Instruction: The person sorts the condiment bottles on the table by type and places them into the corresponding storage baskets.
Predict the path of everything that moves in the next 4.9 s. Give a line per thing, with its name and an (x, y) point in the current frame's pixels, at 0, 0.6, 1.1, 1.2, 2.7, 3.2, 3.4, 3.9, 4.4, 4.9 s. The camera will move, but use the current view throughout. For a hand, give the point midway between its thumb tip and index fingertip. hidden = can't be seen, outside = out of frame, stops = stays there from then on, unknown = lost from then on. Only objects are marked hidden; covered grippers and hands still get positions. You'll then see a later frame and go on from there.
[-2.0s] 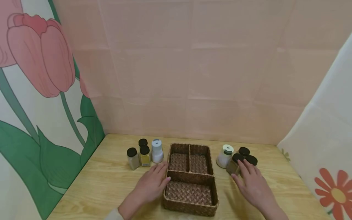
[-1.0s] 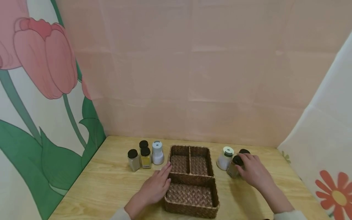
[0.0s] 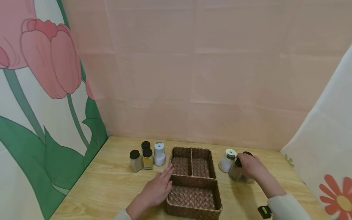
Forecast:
black-capped jar of dark brown spice: (235, 169) (237, 171) (238, 171) (238, 172) hidden hidden (191, 152) (184, 155) (181, 156) (180, 155)

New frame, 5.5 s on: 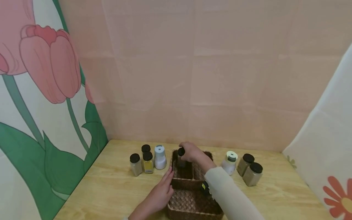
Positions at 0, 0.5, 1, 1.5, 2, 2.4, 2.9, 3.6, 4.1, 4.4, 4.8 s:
right hand: (345, 185) (348, 185) (221, 148) (239, 153) (254, 157) (260, 161) (263, 164) (263, 170) stops

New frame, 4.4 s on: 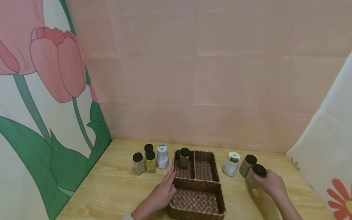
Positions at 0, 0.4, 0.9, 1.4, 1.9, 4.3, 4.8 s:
black-capped jar of pale spice: (255, 176) (256, 175) (255, 173) (249, 166) (240, 162) (196, 156) (189, 161)
right hand: (265, 174) (267, 173) (265, 172) (259, 166) (249, 162) (203, 157) unknown

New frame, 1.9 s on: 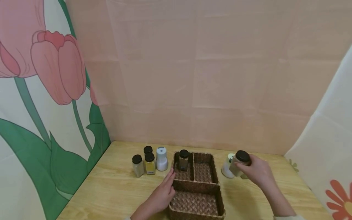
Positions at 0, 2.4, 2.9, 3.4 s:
black-capped jar of pale spice: (239, 163) (195, 157) (189, 162) (185, 165)
right hand: (248, 163) (202, 158) unknown

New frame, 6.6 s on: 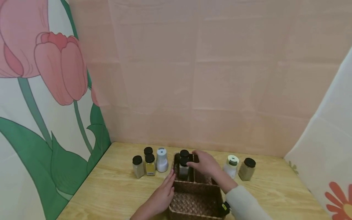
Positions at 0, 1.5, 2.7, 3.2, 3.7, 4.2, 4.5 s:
right hand: (198, 156) (246, 162) (263, 167) (260, 166) (259, 166) stops

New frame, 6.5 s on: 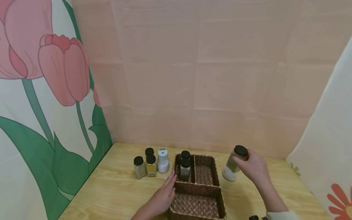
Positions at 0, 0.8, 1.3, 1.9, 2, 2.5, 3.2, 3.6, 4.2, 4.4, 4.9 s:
black-capped jar of tan spice: (237, 159) (213, 159) (202, 162) (193, 166) (192, 167) (187, 170) (184, 172) (184, 174) stops
right hand: (246, 156) (222, 156) (209, 160) (200, 163) (198, 165) (192, 168) (192, 171) (191, 174) stops

